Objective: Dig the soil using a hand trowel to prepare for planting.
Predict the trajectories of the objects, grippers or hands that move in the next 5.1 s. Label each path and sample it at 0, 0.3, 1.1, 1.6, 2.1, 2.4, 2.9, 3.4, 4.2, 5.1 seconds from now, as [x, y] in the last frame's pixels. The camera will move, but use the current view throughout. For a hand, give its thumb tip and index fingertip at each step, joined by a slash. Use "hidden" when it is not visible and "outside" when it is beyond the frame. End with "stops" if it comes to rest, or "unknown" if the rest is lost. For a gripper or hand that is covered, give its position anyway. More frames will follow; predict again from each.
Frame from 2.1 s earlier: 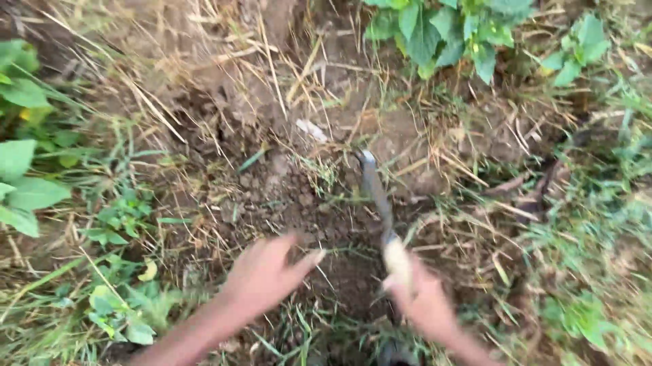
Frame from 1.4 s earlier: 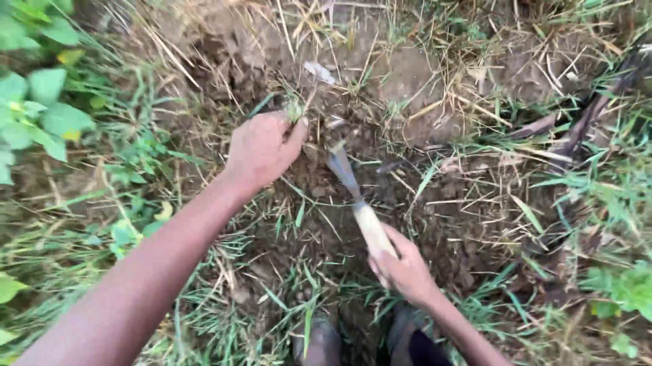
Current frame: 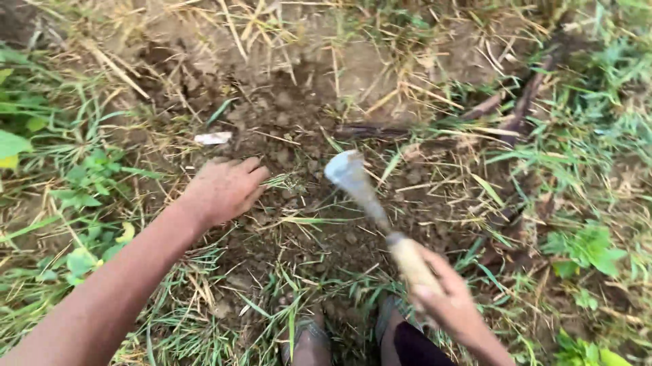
hand trowel with wooden handle: [394, 238] [304, 42] [415, 162] [300, 117] [417, 175] [336, 61] [285, 178] [454, 156] [495, 118] [504, 52]
left hand: [267, 189]/[265, 174] [271, 187]/[269, 175] [263, 134]/[258, 89] [277, 102]/[262, 40] [268, 140]/[258, 96] [271, 139]/[259, 91] [363, 104]/[366, 39] [352, 73]/[365, 28] outside outside
right hand: [413, 287]/[408, 247] [336, 98]/[327, 76] [442, 204]/[424, 168] [313, 172]/[314, 132] [458, 230]/[444, 187] [358, 98]/[350, 64] [325, 203]/[320, 190] [485, 202]/[476, 174] [508, 171]/[518, 140] [516, 99]/[524, 58]

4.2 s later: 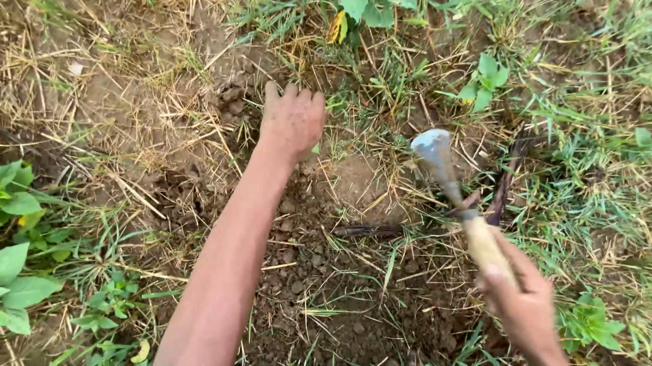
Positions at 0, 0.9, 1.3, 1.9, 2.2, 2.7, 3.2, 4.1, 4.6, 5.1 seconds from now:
hand trowel with wooden handle: [468, 215] [464, 173] [401, 144] [386, 121] [412, 133] [439, 195] [445, 230] [368, 254] [346, 253] [435, 283]
broad-leaved green weed: [318, 110] [321, 126] [330, 127] [331, 126] [336, 132] [344, 138] [152, 289] outside stops
left hand: [311, 108]/[308, 108] [319, 115]/[312, 120] [328, 117]/[315, 125] [329, 118]/[318, 131] [335, 122]/[323, 138] [342, 133]/[330, 147] [145, 303]/[138, 306] [353, 324]/[340, 312] outside [335, 297]/[331, 249]
right hand: [486, 267]/[491, 233] [479, 216]/[481, 176] [423, 185]/[424, 153] [413, 149]/[407, 117] [439, 164]/[438, 147] [464, 229]/[449, 223] [460, 271]/[451, 252] [395, 300]/[397, 266] [376, 298]/[374, 257] [461, 328]/[457, 292]

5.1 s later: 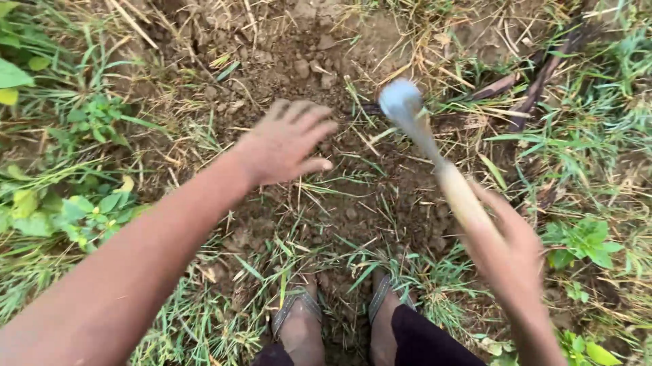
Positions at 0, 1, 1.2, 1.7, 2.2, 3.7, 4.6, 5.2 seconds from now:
hand trowel with wooden handle: [444, 168] [391, 182] [300, 69] [299, 100] [368, 143] [306, 37] [288, 55] [393, 178]
left hand: [336, 165]/[338, 122] [307, 163]/[316, 116] [282, 175]/[292, 131] [375, 199]/[402, 145] [357, 200]/[379, 151] [319, 54]/[327, 81] [300, 66]/[313, 79] [396, 180]/[397, 190]
right hand: [463, 210]/[465, 180] [413, 220]/[412, 189] [328, 122]/[332, 92] [340, 123]/[337, 108] [389, 164]/[380, 151] [323, 73]/[319, 66] [302, 88]/[304, 66] [399, 218]/[407, 189]

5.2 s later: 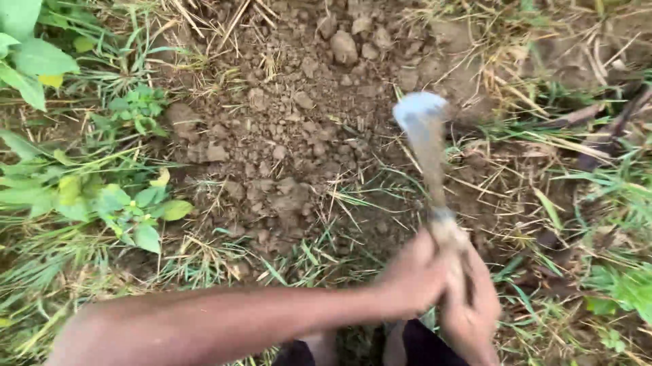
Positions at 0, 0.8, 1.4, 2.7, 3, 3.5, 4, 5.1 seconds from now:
hand trowel with wooden handle: [441, 216] [390, 157] [404, 39] [402, 76] [414, 236] [381, 25] [386, 168] [420, 198]
left hand: [447, 222]/[443, 227] [399, 171]/[408, 182] [411, 52]/[417, 90] [402, 87]/[407, 85] [420, 227]/[415, 228] [393, 9]/[387, 7] [391, 162]/[388, 163] [436, 206]/[434, 205]
right hand: [442, 260]/[454, 229] [407, 207]/[411, 175] [410, 87]/[406, 66] [407, 153]/[421, 104] [415, 284]/[431, 243] [381, 67]/[398, 27] [394, 213]/[403, 176] [421, 258]/[437, 219]

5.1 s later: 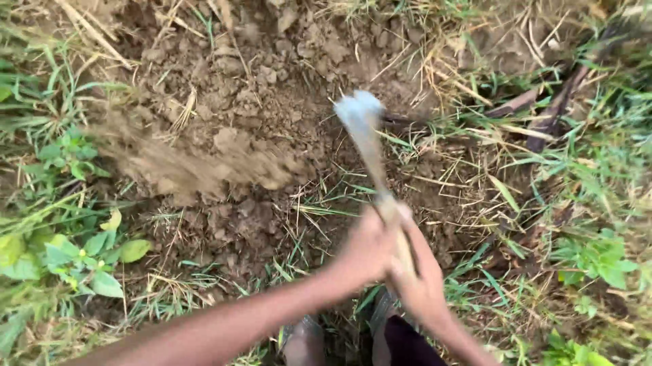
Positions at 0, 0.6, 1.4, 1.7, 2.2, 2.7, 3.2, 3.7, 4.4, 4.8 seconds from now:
hand trowel with wooden handle: [385, 200] [409, 76] [410, 156] [400, 130] [416, 224] [438, 90] [441, 149] [485, 73] [480, 168] [481, 56]
left hand: [399, 208]/[400, 205] [418, 84]/[421, 109] [425, 161]/[422, 193] [413, 124]/[407, 146] [427, 235]/[424, 233] [412, 221]/[388, 194] [402, 211]/[381, 215] [388, 247]/[385, 191] [368, 312]/[383, 295] [355, 307]/[380, 265]
right hand: [394, 260]/[407, 217] [413, 125]/[419, 93] [411, 215]/[428, 172] [395, 185]/[420, 147] [409, 285]/[432, 238] [417, 144]/[455, 98] [448, 204]/[474, 167] [504, 130]/[507, 107] [480, 216]/[504, 187] [496, 110]/[511, 86]

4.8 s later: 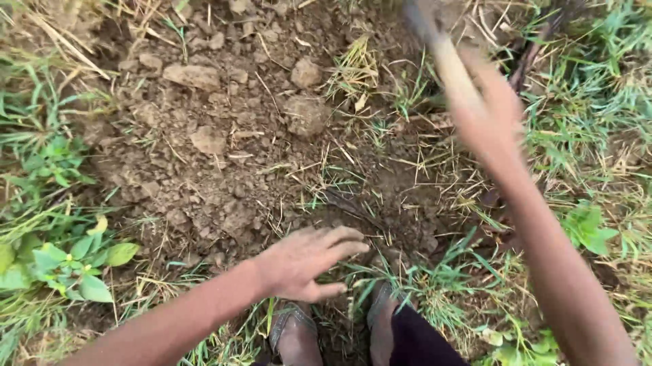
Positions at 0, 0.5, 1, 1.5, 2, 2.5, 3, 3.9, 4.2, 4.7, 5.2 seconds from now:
hand trowel with wooden handle: [438, 43] [385, 60] [474, 121] [352, 37] [456, 60] [327, 183] [492, 227] [396, 176] [470, 284] [403, 178] [395, 215]
left hand: [343, 290]/[365, 248] [372, 287]/[383, 256] [350, 301]/[326, 296] [387, 300]/[380, 271] [340, 316]/[321, 310] [365, 300]/[357, 294] [352, 301]/[356, 276] [407, 343]/[428, 309] [382, 321]/[405, 293] [385, 300]/[401, 263] [422, 356]/[460, 325]
right hand: [457, 91]/[469, 69] [395, 110]/[405, 77] [478, 160]/[484, 143] [359, 74]/[369, 53] [448, 110]/[464, 91] [371, 227]/[364, 192] [512, 281]/[513, 249] [410, 214]/[418, 183] [479, 328]/[491, 295] [418, 215]/[426, 184] [415, 255]/[415, 219]

